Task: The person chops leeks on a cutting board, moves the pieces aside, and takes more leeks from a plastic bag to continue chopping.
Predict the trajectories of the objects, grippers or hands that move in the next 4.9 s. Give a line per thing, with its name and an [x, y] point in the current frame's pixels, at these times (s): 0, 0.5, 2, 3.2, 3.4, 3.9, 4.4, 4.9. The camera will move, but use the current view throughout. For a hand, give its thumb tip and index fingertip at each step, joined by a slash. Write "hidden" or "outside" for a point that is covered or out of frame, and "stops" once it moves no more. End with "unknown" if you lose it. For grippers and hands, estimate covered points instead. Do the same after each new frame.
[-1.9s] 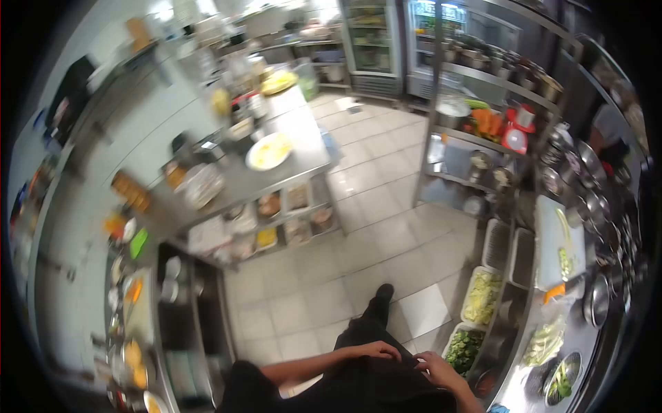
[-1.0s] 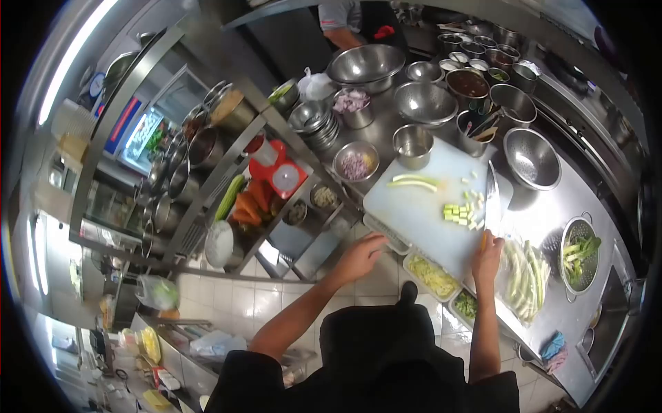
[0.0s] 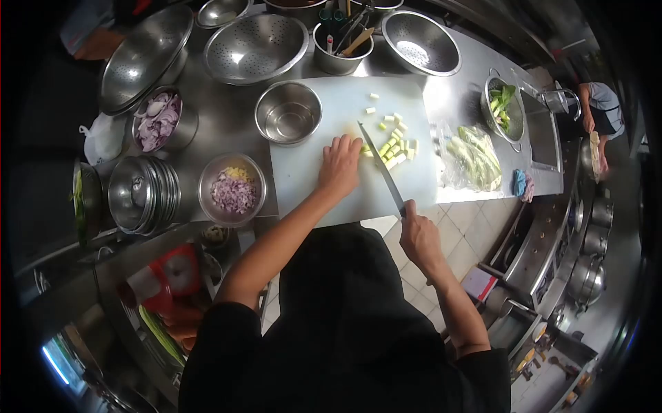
chef's knife with orange handle: [388, 178] [376, 163] [355, 167] [378, 179] [377, 188] [375, 192] [367, 185] [424, 162]
pair of leek stalks: [354, 150] [353, 148] [335, 163] [344, 162] [345, 161] [342, 170] [344, 169] hidden
left hand: [354, 160]/[359, 144] [353, 157]/[357, 147] [338, 168]/[339, 153] [345, 169]/[348, 156] [347, 168]/[348, 157] [343, 175]/[343, 154] [348, 176]/[349, 157] [393, 124]/[389, 100]
right hand: [407, 216]/[410, 206] [394, 196]/[397, 188] [379, 198]/[381, 188] [403, 216]/[404, 206] [402, 223]/[403, 211] [404, 228]/[405, 216] [397, 215]/[395, 201] [442, 203]/[445, 191]

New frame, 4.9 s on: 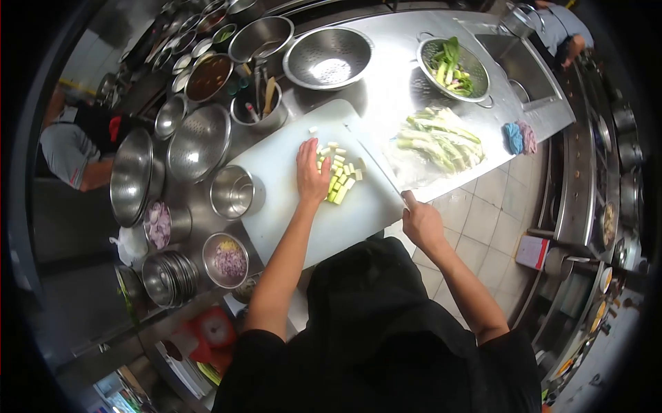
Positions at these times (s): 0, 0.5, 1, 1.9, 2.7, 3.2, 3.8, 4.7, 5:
chef's knife with orange handle: [383, 172] [444, 174] [500, 169] [526, 181] [472, 178] [351, 240] [356, 220] [331, 213] [327, 214]
pair of leek stalks: hidden hidden hidden hidden [279, 229] [274, 238] [298, 213] stops
single leek stalk: hidden hidden hidden hidden [265, 221] [261, 236] stops
pile of chopped leek pieces: [337, 173] [361, 164] [329, 171] stops
left hand: [326, 157]/[312, 137] [367, 144]/[377, 127] [396, 157]/[397, 145] [445, 150]/[436, 127] [280, 245]/[268, 231] [278, 250]/[261, 239] [298, 225]/[293, 211] [299, 221]/[292, 212] [300, 220]/[293, 212]
right hand: [408, 209]/[407, 196] [464, 211]/[468, 186] [513, 178]/[503, 176] [536, 196]/[524, 190] [492, 202]/[479, 194] [386, 259]/[380, 245] [383, 243]/[381, 233] [367, 233]/[366, 224] [362, 229]/[358, 222]

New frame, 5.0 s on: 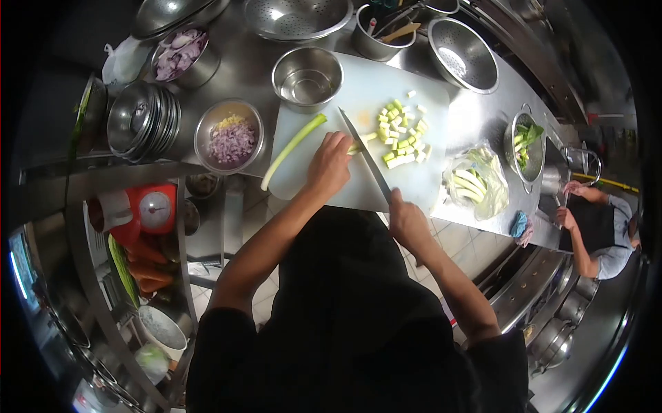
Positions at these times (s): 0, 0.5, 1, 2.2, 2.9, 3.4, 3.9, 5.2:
chef's knife with orange handle: [373, 168] [396, 180] [381, 170] [378, 161] [379, 178] [390, 169] [375, 178] [395, 184]
single leek stalk: [291, 148] [291, 148] [291, 148] [291, 148] [291, 148] [291, 148] [291, 148] [319, 172]
left hand: [347, 155]/[350, 143] [352, 160]/[357, 142] [345, 152]/[348, 137] [351, 150]/[354, 138] [347, 152]/[349, 138] [340, 155]/[339, 139] [341, 152]/[342, 135] [329, 169]/[333, 154]
right hand: [396, 205]/[396, 196] [416, 224]/[420, 214] [402, 211]/[400, 196] [399, 198]/[399, 190] [397, 218]/[400, 207] [401, 206]/[407, 193] [399, 221]/[401, 212] [413, 220]/[416, 207]

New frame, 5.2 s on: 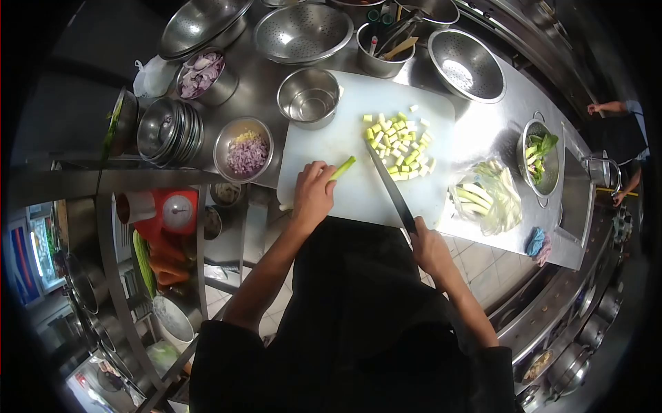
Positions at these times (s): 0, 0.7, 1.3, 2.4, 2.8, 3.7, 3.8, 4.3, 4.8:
chef's knife with orange handle: [396, 196] [393, 190] [382, 204] [384, 196] [389, 187] [377, 188] [372, 180] [370, 176] [370, 184]
single leek stalk: [323, 184] [321, 182] [320, 182] [351, 178] [359, 175] [352, 178] [346, 180] [354, 183] [358, 181]
left hand: [332, 182]/[334, 166] [335, 168]/[332, 167] [296, 236]/[298, 219] [352, 179]/[350, 176] [362, 177]/[360, 173] [336, 181]/[339, 177] [335, 182]/[340, 178] [349, 184]/[352, 178] [355, 183]/[355, 178]
right hand: [413, 233]/[417, 220] [405, 220]/[408, 208] [405, 246]/[408, 234] [403, 235]/[405, 225] [407, 228]/[411, 218] [400, 229]/[399, 214] [393, 218]/[392, 203] [388, 217]/[390, 206] [391, 224]/[392, 210]

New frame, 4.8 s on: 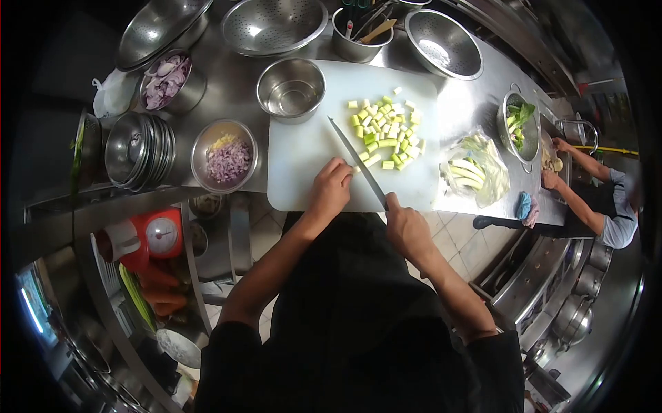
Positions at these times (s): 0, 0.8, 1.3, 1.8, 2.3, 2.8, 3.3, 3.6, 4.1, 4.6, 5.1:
chef's knife with orange handle: [366, 173] [451, 179] [530, 231] [538, 215] [538, 225] [520, 205] [408, 187] [385, 180] [391, 178] [393, 175] [389, 181]
pair of leek stalks: hidden hidden hidden hidden hidden [451, 161] [297, 153] [298, 138] [338, 170] [337, 180] [344, 159]
single leek stalk: hidden hidden hidden hidden hidden [425, 165] [286, 146] [294, 157] [289, 165] stops
left hand: [350, 175]/[350, 169] [412, 148]/[431, 138] [474, 176]/[475, 162] [484, 182]/[494, 170] [496, 178]/[503, 165] [452, 177]/[448, 164] [293, 161]/[290, 141] [289, 155]/[291, 130] [337, 182]/[340, 162] [340, 192]/[343, 183] [343, 170]/[341, 148]
right hand: [394, 212]/[392, 197] [458, 216]/[462, 210] [524, 252]/[522, 246] [531, 241]/[529, 236] [531, 250]/[529, 248] [515, 237]/[513, 227] [434, 219]/[435, 207] [405, 212]/[406, 202] [407, 209]/[410, 199] stops

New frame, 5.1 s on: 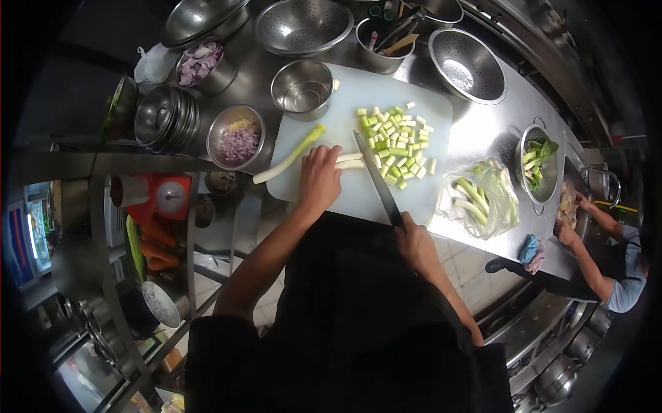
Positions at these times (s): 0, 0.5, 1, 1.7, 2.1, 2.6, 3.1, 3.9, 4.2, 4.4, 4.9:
chef's knife with orange handle: [383, 191] [383, 191] [374, 169] [384, 165] [378, 181] [367, 164] [375, 186] [363, 173] [370, 172] [367, 187] [355, 167]
pair of leek stalks: [341, 161] [349, 166] [353, 166] [363, 160] [351, 162] [353, 163] [348, 165] [349, 164] [339, 166] stops
left hand: [339, 171]/[340, 150] [351, 173]/[351, 159] [351, 172]/[353, 158] [362, 167]/[363, 151] [350, 171]/[349, 154] [352, 169]/[355, 151] [346, 173]/[348, 155] [349, 168]/[353, 153] [337, 175]/[337, 150] [336, 175]/[337, 153] [331, 178]/[335, 160]
right hand: [398, 227]/[402, 214] [405, 232]/[407, 223] [390, 206]/[392, 198] [398, 200]/[403, 190] [397, 223]/[400, 214] [389, 203]/[389, 194] [393, 225]/[398, 217] [383, 213]/[383, 204] [388, 214]/[392, 205] [387, 232]/[392, 219] [376, 206]/[378, 191]

